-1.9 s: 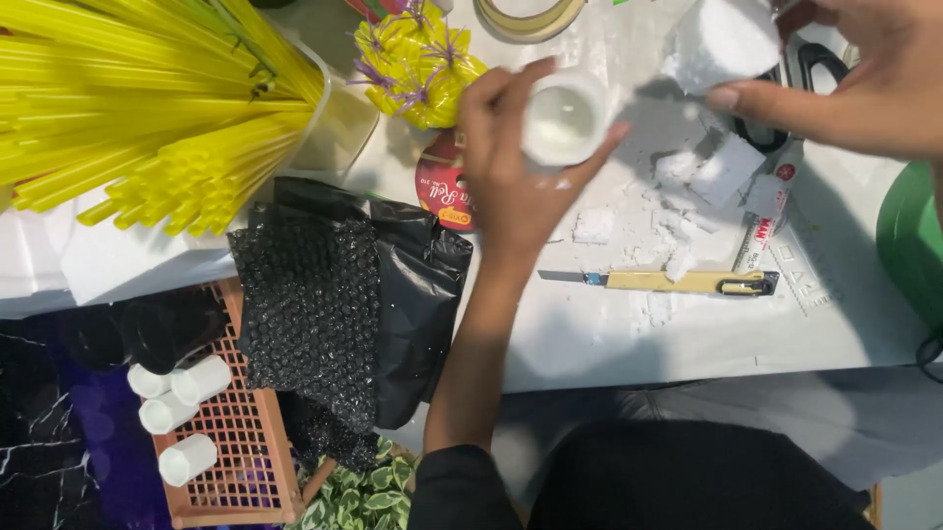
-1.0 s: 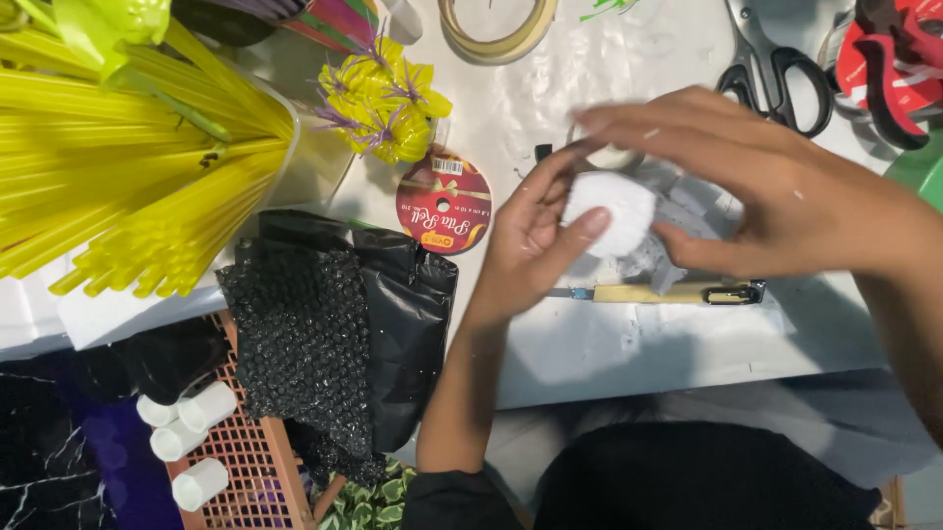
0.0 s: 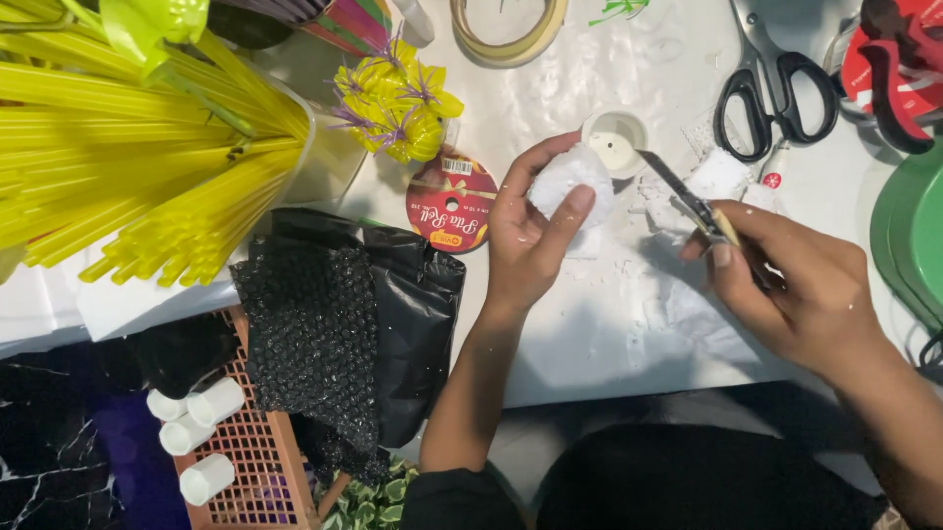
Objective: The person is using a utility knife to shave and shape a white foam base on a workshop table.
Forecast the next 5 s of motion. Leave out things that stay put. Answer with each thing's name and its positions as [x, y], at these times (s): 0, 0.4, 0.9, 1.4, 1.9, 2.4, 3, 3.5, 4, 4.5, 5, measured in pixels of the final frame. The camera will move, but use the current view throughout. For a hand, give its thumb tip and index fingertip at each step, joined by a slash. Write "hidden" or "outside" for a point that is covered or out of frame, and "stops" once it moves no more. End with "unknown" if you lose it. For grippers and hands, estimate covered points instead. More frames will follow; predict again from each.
round white foam block: [572, 190] [583, 203] [591, 207] [600, 217] [604, 219] [598, 225] [603, 232] [604, 239] [596, 234] [600, 229] [615, 239]
yellow utility knife: [718, 224] [667, 257] [635, 265] [655, 271] [651, 262] [654, 262] [658, 258] [660, 259] [663, 277] [646, 269] [659, 259]
left hand: [586, 195]/[572, 142] [585, 199]/[595, 154] [562, 192]/[587, 170] [569, 177]/[614, 187] [576, 182]/[619, 190] [565, 187]/[609, 187] [568, 197]/[610, 199] [582, 206]/[617, 212] [563, 193]/[606, 197] [565, 191]/[610, 198] [579, 201]/[622, 210]
right hand: [718, 247]/[706, 213] [659, 272]/[654, 247] [635, 272]/[624, 287] [649, 281]/[647, 262] [644, 266]/[661, 254] [648, 266]/[661, 246] [655, 261]/[668, 250] [657, 262]/[666, 240] [658, 283]/[664, 267] [641, 271]/[653, 257] [652, 261]/[667, 242]

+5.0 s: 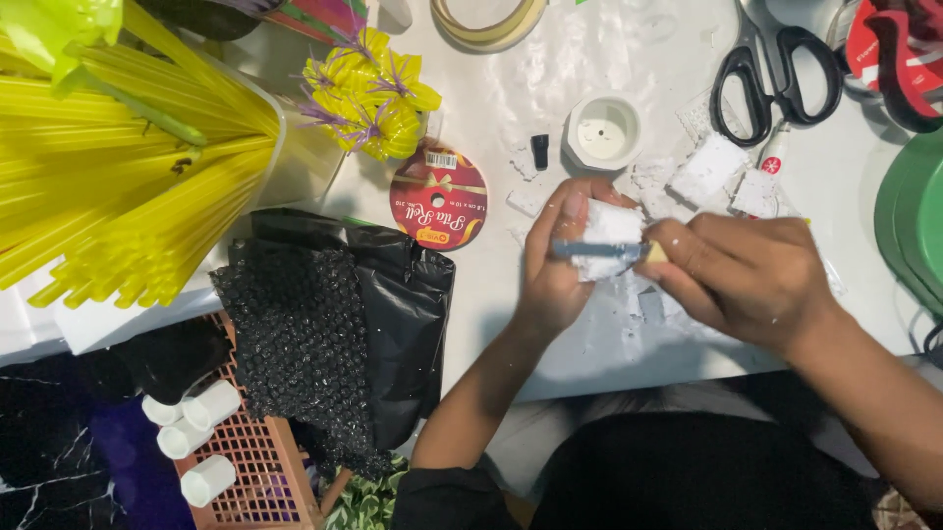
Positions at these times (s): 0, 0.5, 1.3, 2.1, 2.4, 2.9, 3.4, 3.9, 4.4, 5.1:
round white foam block: [607, 236] [563, 206] [559, 213] [578, 213] [593, 218] [598, 225] [598, 232] [595, 234] [609, 245] [607, 243]
yellow utility knife: [654, 253] [669, 261] [707, 245] [690, 263] [663, 259] [662, 259] [660, 261] [668, 258] [682, 258] [680, 266]
left hand: [568, 196]/[614, 204] [522, 170]/[563, 171] [519, 176]/[569, 175] [540, 176]/[586, 176] [552, 179]/[602, 181] [561, 188]/[606, 191] [561, 199]/[601, 191] [562, 199]/[605, 200] [580, 206]/[619, 211] [577, 203]/[619, 208]
right hand: [646, 257]/[661, 237] [663, 262]/[666, 246] [702, 252]/[702, 242] [675, 272]/[687, 252] [659, 265]/[665, 251] [654, 262]/[663, 248] [654, 265]/[662, 249] [662, 263]/[672, 240] [670, 260]/[677, 239] [673, 274]/[673, 252]

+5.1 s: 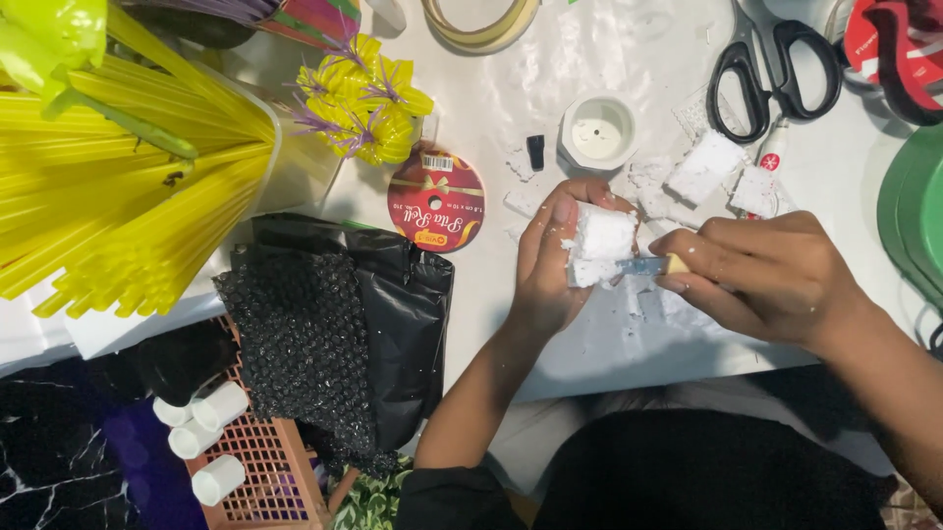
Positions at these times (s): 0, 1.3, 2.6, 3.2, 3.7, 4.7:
round white foam block: [601, 243] [603, 255] [605, 242] [561, 203] [586, 210] [600, 224]
yellow utility knife: [675, 265] [676, 256] [730, 243] [666, 257] [652, 278] [652, 278]
left hand: [570, 203]/[613, 207] [575, 220]/[613, 223] [607, 214]/[615, 200] [565, 223]/[539, 174] [593, 231]/[557, 167] [607, 227]/[591, 182]
right hand: [668, 273]/[669, 250] [667, 262]/[671, 242] [637, 255]/[656, 224] [683, 270]/[668, 218] [728, 199]/[708, 179] [644, 252]/[657, 159]

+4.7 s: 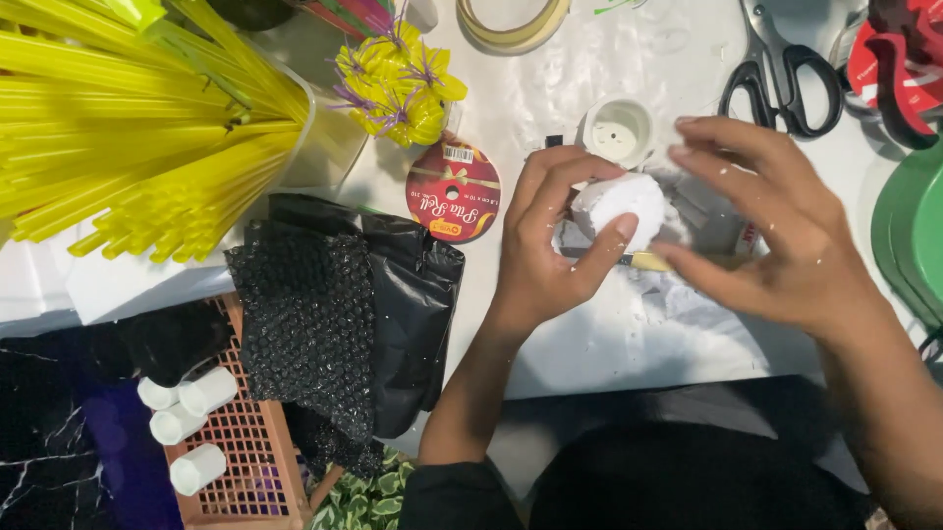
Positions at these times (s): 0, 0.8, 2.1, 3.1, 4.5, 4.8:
round white foam block: [619, 212] [682, 173] [690, 157] [656, 114] [639, 132] [629, 136]
left hand: [625, 215]/[613, 172] [645, 240]/[630, 169] [685, 276]/[697, 222] [588, 187]/[578, 128] [620, 178]/[581, 112] [634, 179]/[585, 107]
right hand: [656, 245]/[676, 154] [728, 155]/[713, 200] [743, 148]/[689, 160] [650, 155]/[671, 53] [639, 171]/[632, 86] [634, 189]/[625, 93]

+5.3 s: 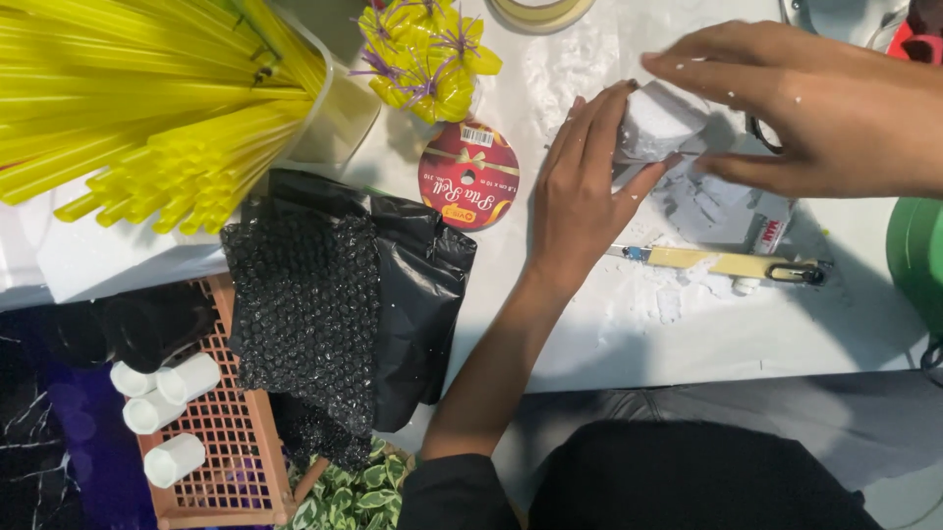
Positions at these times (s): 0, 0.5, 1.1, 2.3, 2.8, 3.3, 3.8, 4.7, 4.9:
round white foam block: [663, 118] [651, 129] [641, 130] [697, 177] [705, 219] [711, 222] [718, 264] [665, 227] [668, 231]
small white faceted pot: [637, 135] [629, 135] [625, 137] [646, 175] [649, 220] [653, 224] [672, 253] [648, 225] [650, 229]
left hand: [667, 156]/[621, 93] [660, 163]/[611, 92] [670, 155]/[607, 87] [700, 207]/[633, 119] [692, 252]/[674, 166] [686, 245]/[675, 172] [731, 301]/[696, 185] [665, 233]/[652, 183] [659, 238]/[652, 181]
right hand: [705, 164]/[655, 65] [679, 164]/[653, 92] [718, 117]/[682, 114] [724, 204]/[686, 129] [757, 241]/[691, 180] [741, 279]/[687, 184] [704, 317]/[734, 211] [663, 252]/[682, 193] [664, 248]/[680, 207]

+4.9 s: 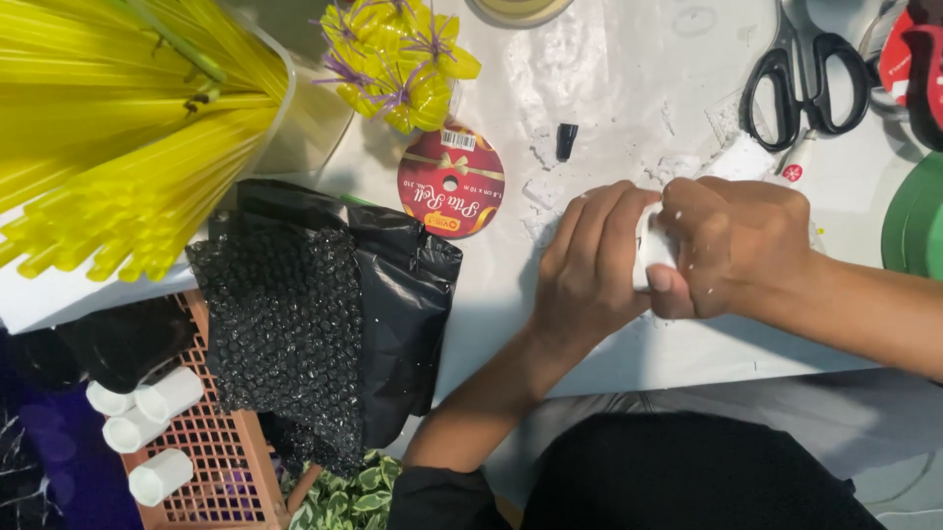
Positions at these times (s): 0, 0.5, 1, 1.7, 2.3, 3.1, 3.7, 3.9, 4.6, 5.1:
round white foam block: [663, 246] [689, 260] hidden hidden hidden hidden hidden [666, 275] [653, 271] [680, 240]
small white faceted pot: [645, 247] [650, 253] hidden hidden hidden hidden hidden [635, 275] [650, 240] [677, 192]
left hand: [656, 263]/[646, 196] [679, 300]/[656, 196] [664, 245]/[647, 239] [674, 274]/[629, 243] [668, 259]/[630, 232] [678, 251]/[656, 257] [655, 240]/[644, 236] [711, 276]/[662, 221] [713, 267]/[688, 206] [696, 253]/[661, 126]
right hand: [659, 262]/[674, 215] [746, 289]/[708, 121] [681, 226]/[588, 189] [641, 201]/[573, 219] [634, 203]/[577, 216] [686, 218]/[605, 227] [640, 205]/[597, 231] [720, 132]/[584, 196] [667, 283]/[644, 187] [692, 232]/[692, 143]

